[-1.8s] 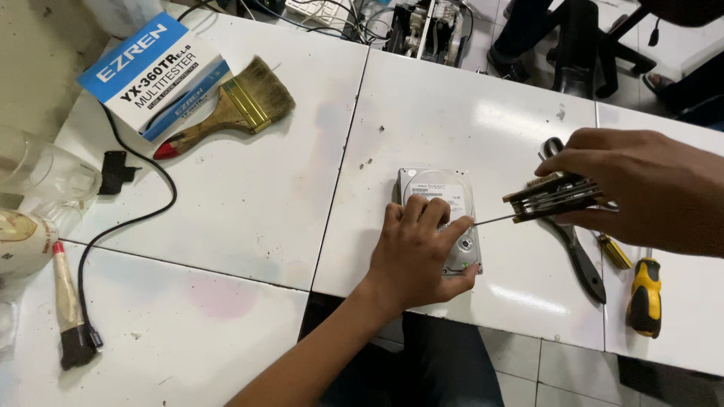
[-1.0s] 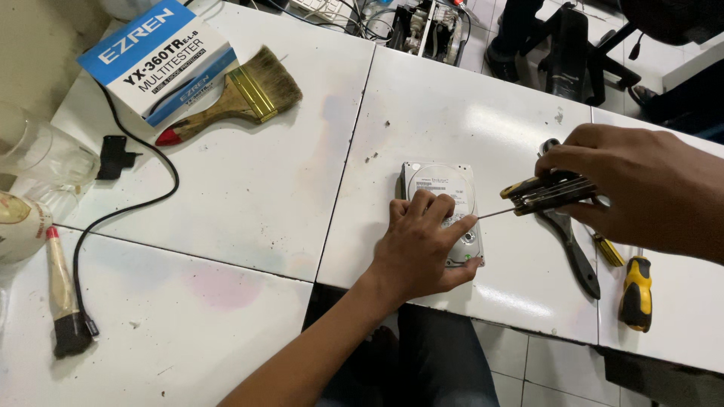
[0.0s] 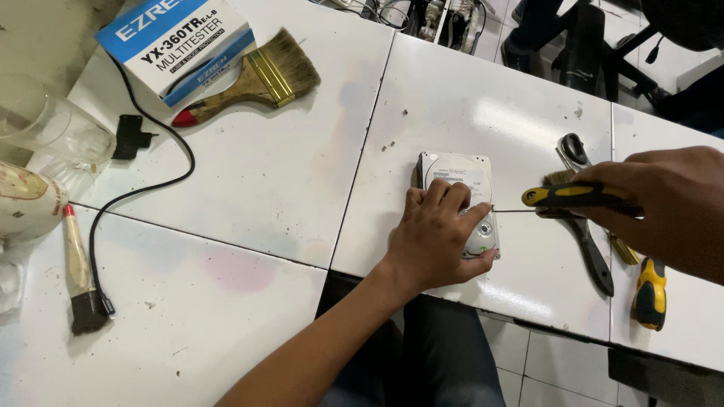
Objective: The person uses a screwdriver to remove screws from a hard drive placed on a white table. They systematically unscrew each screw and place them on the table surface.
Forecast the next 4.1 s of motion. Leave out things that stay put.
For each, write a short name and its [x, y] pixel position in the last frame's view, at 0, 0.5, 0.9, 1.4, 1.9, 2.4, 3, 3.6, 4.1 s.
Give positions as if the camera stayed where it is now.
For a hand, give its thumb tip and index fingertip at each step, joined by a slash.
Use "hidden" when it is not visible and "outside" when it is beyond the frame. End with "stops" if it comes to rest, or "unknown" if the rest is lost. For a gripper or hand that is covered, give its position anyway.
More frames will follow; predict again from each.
yellow and black folding screwdriver set: [575, 199] [597, 195] [538, 226] [532, 221] [532, 221] [532, 221] [532, 221] [534, 222] [588, 222]
left hand: [493, 254]/[485, 210] [492, 254]/[491, 205] [494, 252]/[492, 189] [493, 252]/[491, 191] [493, 253]/[489, 198] [494, 250]/[490, 205] [494, 252]/[490, 206] [494, 253]/[493, 212] [493, 255]/[488, 201]
right hand: [583, 211]/[571, 179] [593, 203]/[606, 187] [536, 245]/[550, 228] [505, 210]/[500, 199] [494, 211]/[497, 203] [498, 219]/[494, 211] [504, 222]/[494, 211] [513, 250]/[540, 215] [604, 223]/[591, 211]

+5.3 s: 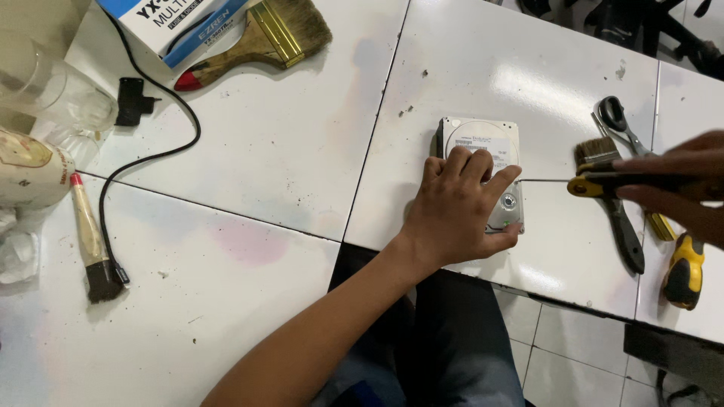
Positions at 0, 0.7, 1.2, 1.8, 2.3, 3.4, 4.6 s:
yellow and black folding screwdriver set: [628, 184] [612, 162] [617, 141] [625, 142] [614, 143] [568, 190] [553, 191]
left hand: [517, 227]/[511, 171] [516, 225]/[506, 176] [516, 226]/[502, 180] [516, 225]/[504, 179] [515, 224]/[503, 181] [496, 234]/[494, 169] [498, 242]/[498, 177]
right hand: [630, 192]/[621, 154] [628, 134]/[614, 115] [597, 135]/[618, 127] [647, 171]/[603, 128] [588, 143]/[610, 113] [549, 220]/[557, 207] [528, 176]/[528, 170]

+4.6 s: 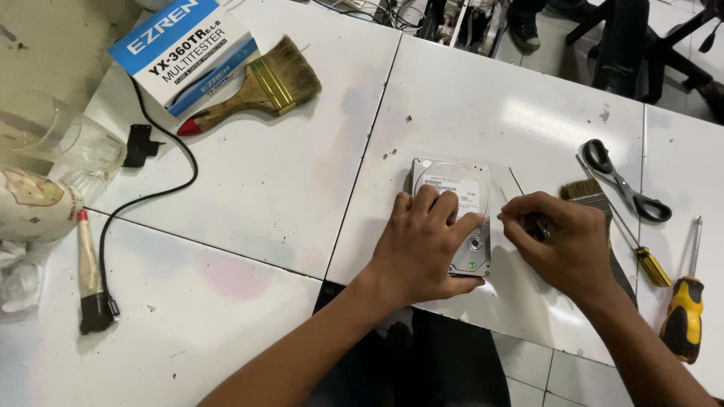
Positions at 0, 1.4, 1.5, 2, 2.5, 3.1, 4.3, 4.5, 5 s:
yellow and black folding screwdriver set: [537, 226] [537, 226] [537, 226] [537, 226] [537, 226] [537, 226] [623, 230] [617, 228] [604, 224]
left hand: [478, 285]/[474, 221] [475, 276]/[458, 225] [476, 275]/[459, 224] [476, 276]/[462, 223] [475, 277]/[463, 223] [476, 277]/[464, 224] [475, 275]/[474, 213] [476, 276]/[472, 215] [475, 277]/[470, 222]
right hand: [506, 220]/[505, 213] [490, 225]/[487, 218] [491, 224]/[488, 216] [495, 225]/[490, 221] [493, 224]/[484, 222] [503, 232]/[486, 221] [607, 255]/[603, 215] [599, 252]/[595, 213] [591, 247]/[578, 207]

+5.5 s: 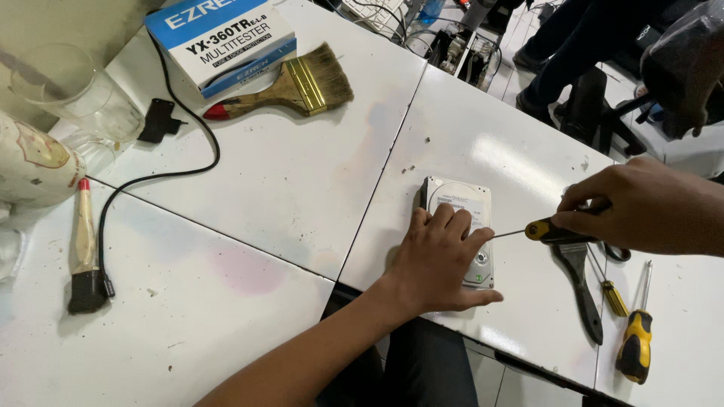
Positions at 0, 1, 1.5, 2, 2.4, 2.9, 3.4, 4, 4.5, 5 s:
yellow and black folding screwdriver set: [571, 226] [565, 212] [583, 225] [583, 231] [596, 222] [539, 263] [561, 261] stops
left hand: [497, 301]/[481, 237] [514, 235]/[506, 231] [491, 232]/[510, 230] [488, 240]/[514, 230] [483, 238]/[512, 229] [491, 224]/[516, 215] [494, 222]/[513, 214] [497, 231]/[512, 222] [498, 230]/[509, 228] [496, 231]/[508, 230]
right hand: [558, 219]/[568, 227] [572, 226]/[543, 202] [579, 240]/[558, 210] [583, 248]/[562, 214] [590, 239]/[580, 205] [535, 252]/[547, 244] [501, 248]/[499, 241] [503, 253]/[497, 247] [494, 247]/[494, 240] [499, 249]/[496, 236]

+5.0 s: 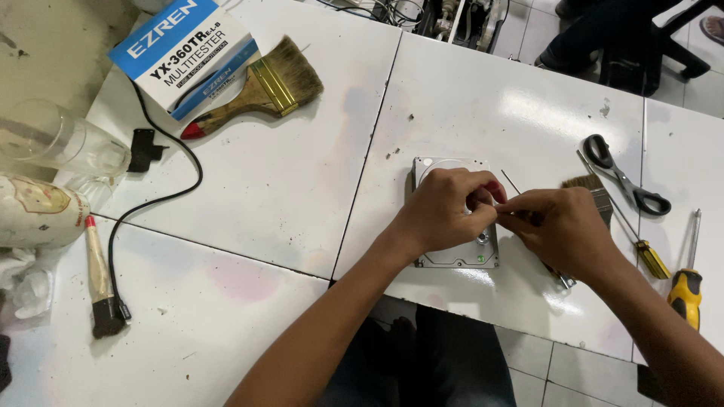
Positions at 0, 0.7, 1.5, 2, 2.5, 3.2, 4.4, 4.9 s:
yellow and black folding screwdriver set: [541, 242] [541, 242] [544, 240] [584, 258] [595, 247] [590, 242] [567, 191] [565, 190]
left hand: [485, 206]/[499, 203] [486, 206]/[499, 204] [472, 180]/[497, 181] [472, 183]/[494, 182] [476, 191]/[495, 188] [475, 191]/[497, 189] [531, 222]/[528, 178] [533, 224]/[533, 172]
right hand: [501, 221]/[496, 209] [500, 219]/[494, 210] [538, 256]/[548, 215] [592, 255]/[569, 225] [587, 249]/[560, 215] [583, 245]/[564, 215] [569, 201]/[557, 179] [576, 195]/[557, 171]

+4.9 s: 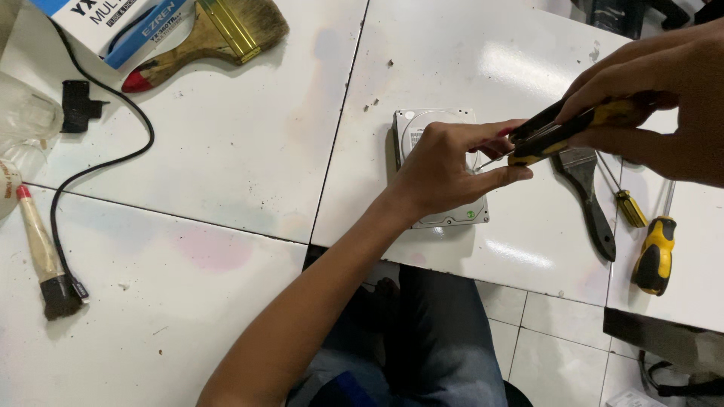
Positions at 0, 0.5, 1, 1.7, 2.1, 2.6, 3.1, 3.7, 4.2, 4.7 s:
yellow and black folding screwdriver set: [579, 127] [568, 129] [553, 132] [546, 132] [549, 142] [556, 130] [556, 133] [552, 131] [559, 140] [566, 133]
left hand: [527, 176]/[530, 117] [532, 188]/[532, 117] [512, 167]/[522, 122] [476, 148]/[504, 91] [465, 141]/[496, 96] [474, 146]/[498, 109] [474, 144]/[497, 115] [471, 144]/[493, 116] stops
right hand: [575, 141]/[556, 116] [562, 141]/[555, 118] [527, 117]/[549, 106] [528, 122]/[532, 82] [513, 167]/[534, 125] [530, 131]/[533, 78] [551, 101]/[580, 108] [565, 132]/[542, 113] [555, 165]/[551, 123] [559, 159]/[568, 117]

